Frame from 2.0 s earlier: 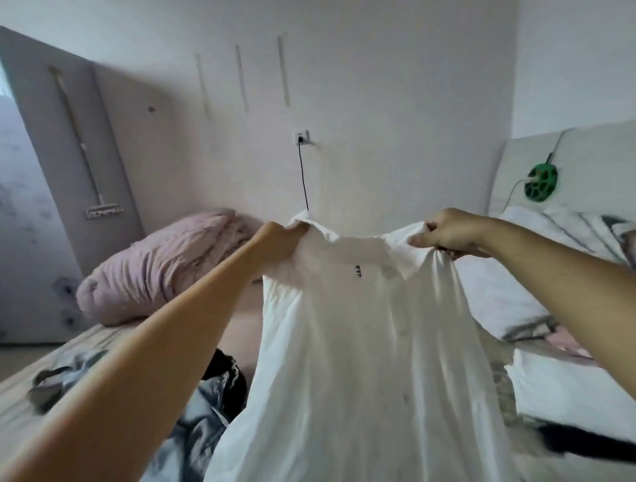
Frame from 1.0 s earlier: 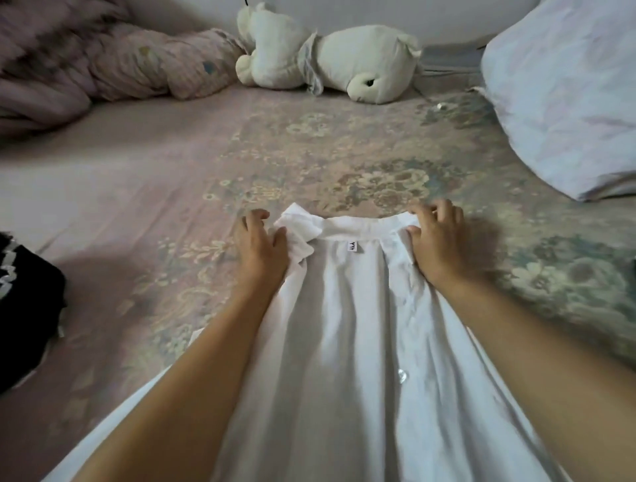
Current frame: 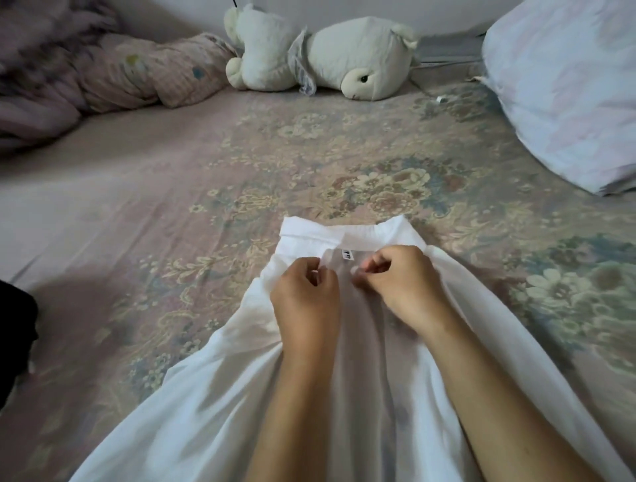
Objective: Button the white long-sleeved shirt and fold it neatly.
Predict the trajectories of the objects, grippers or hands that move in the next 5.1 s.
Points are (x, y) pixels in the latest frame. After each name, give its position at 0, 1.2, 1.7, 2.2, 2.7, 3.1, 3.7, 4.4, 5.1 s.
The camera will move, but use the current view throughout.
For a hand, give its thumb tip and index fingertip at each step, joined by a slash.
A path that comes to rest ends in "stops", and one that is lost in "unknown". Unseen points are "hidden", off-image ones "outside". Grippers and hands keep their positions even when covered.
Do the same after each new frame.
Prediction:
white long-sleeved shirt: (368, 403) (368, 414) (366, 415) (365, 414) (360, 411) (361, 414) (362, 417) (362, 416) (358, 430)
left hand: (319, 260)/(327, 269) (333, 235)/(314, 252) (329, 252)/(330, 267) (336, 252)/(340, 254) (341, 253)/(352, 261) (342, 250)/(351, 259) (343, 255)/(358, 270) (356, 261)/(358, 263) (307, 269)/(277, 246)
right hand: (348, 271)/(361, 280) (355, 262)/(353, 254) (344, 269)/(338, 269) (350, 256)/(347, 259) (356, 257)/(351, 248) (360, 263)/(367, 261) (358, 260)/(365, 258) (362, 255)/(367, 248) (406, 242)/(422, 242)

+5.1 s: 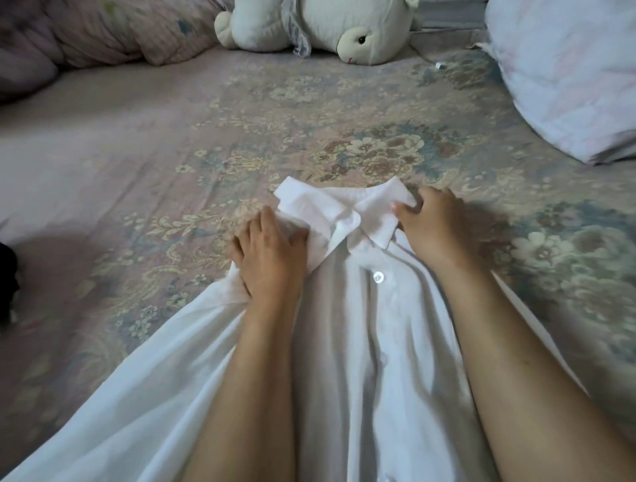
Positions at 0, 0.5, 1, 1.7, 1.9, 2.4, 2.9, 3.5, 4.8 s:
white long-sleeved shirt: (343, 383) (351, 348) outside outside hidden hidden hidden hidden hidden
left hand: (297, 230)/(267, 207) (316, 208)/(280, 185) (301, 348)/(270, 297) unknown
right hand: (397, 205)/(413, 207) (388, 169)/(399, 154) (425, 342)/(433, 294) unknown

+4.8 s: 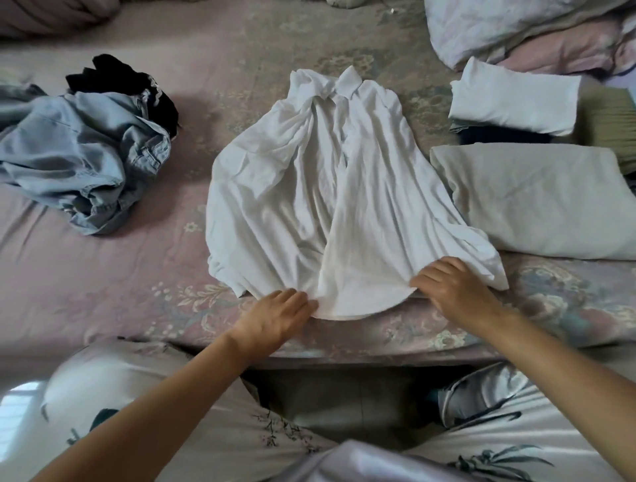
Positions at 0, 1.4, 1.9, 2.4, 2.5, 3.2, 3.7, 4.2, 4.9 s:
white long-sleeved shirt: (338, 204) (347, 203) (356, 204) (355, 201) (357, 199) (345, 202) (345, 202) (320, 195) (325, 207)
left hand: (298, 308)/(314, 300) (278, 241)/(286, 240) (257, 249)/(255, 238) (283, 266)/(273, 241) (293, 284)/(280, 255) (148, 239)/(133, 233) (232, 267)/(238, 251) (169, 265)/(167, 237) (166, 262)/(169, 253)
right hand: (432, 284)/(419, 286) (343, 287)/(340, 271) (272, 215)/(283, 194) (399, 231)/(396, 239) (406, 223)/(410, 215) (382, 245)/(382, 229) (358, 242)/(376, 211) (300, 263)/(309, 231) (418, 303)/(428, 273)

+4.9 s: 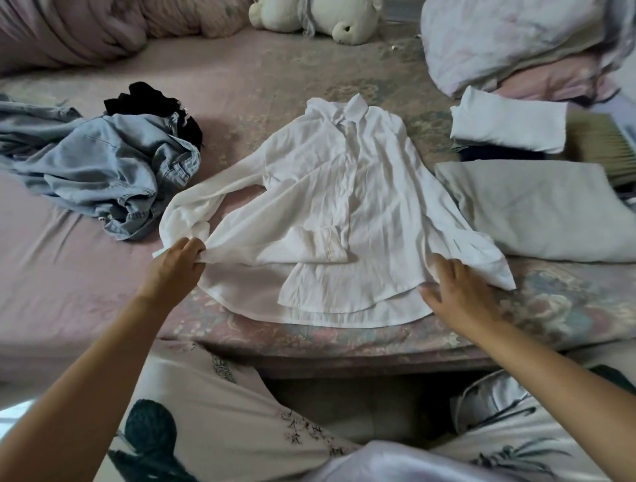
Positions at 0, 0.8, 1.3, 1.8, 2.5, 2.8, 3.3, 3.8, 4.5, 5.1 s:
white long-sleeved shirt: (343, 214) (350, 225) (350, 226) (352, 222) (351, 226) (351, 228) stops
left hand: (194, 265)/(197, 256) (246, 314)/(247, 279) (292, 335)/(309, 318) (305, 318)/(300, 276) (286, 324)/(284, 271) (330, 369)/(323, 320) (287, 329)/(307, 296) (319, 315)/(307, 279) (333, 261)/(331, 266) (342, 176)/(333, 172)
right hand: (431, 304)/(439, 275) (435, 320)/(420, 291) (388, 338)/(382, 336) (393, 313)/(395, 322) (372, 343)/(369, 324) (382, 338)/(371, 311) (387, 344)/(374, 331) (378, 351)/(353, 312) (377, 284)/(366, 270) (357, 180)/(359, 172)

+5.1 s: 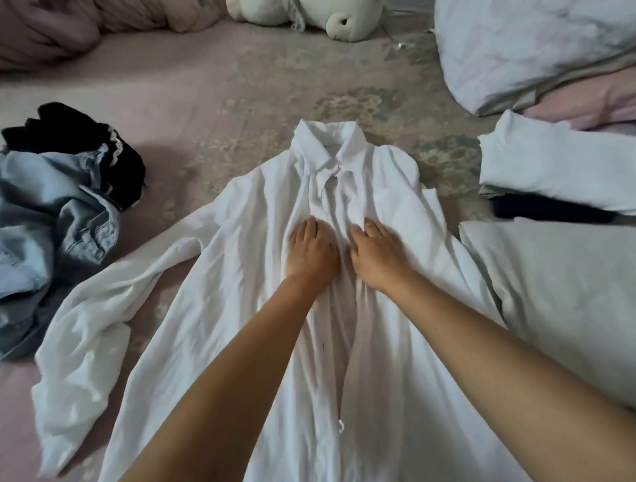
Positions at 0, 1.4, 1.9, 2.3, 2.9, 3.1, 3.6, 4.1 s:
white long-sleeved shirt: (338, 313) (328, 236) (328, 238) (329, 237) (329, 245) (331, 260) (338, 274) (333, 260)
left hand: (330, 237)/(319, 225) (324, 189)/(330, 188) (328, 195)/(325, 188) (332, 192)/(325, 181) (317, 187)/(311, 180) (325, 194)/(321, 193) (330, 234)/(324, 236) (323, 222)/(331, 229)
right hand: (350, 242)/(354, 227) (332, 190)/(336, 187) (332, 196)/(335, 189) (330, 186)/(335, 185) (334, 188)/(334, 184) (345, 189)/(344, 185) (354, 228)/(354, 221) (334, 218)/(337, 216)

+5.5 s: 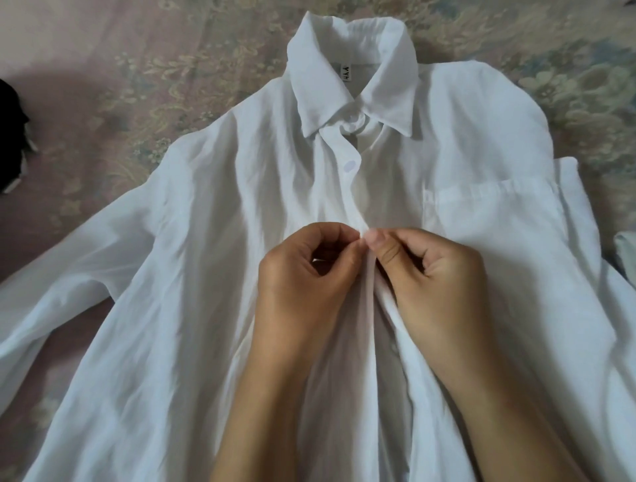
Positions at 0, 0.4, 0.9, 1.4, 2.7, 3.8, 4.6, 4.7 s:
white long-sleeved shirt: (363, 323) (372, 324) (373, 323) (368, 386) (377, 479) (384, 468) (384, 455) (383, 452)
left hand: (361, 241)/(365, 241) (372, 249)/(381, 241) (364, 248)/(374, 252) (366, 289)/(359, 290) (357, 386)/(357, 452) (381, 397)/(384, 412) (373, 396)/(370, 402) (380, 398)/(372, 402)
right hand: (366, 229)/(371, 263) (377, 230)/(364, 244) (379, 232)/(367, 258) (401, 281)/(394, 268) (380, 366)/(405, 398) (383, 364)/(413, 437) (388, 352)/(407, 421) (391, 350)/(401, 410)

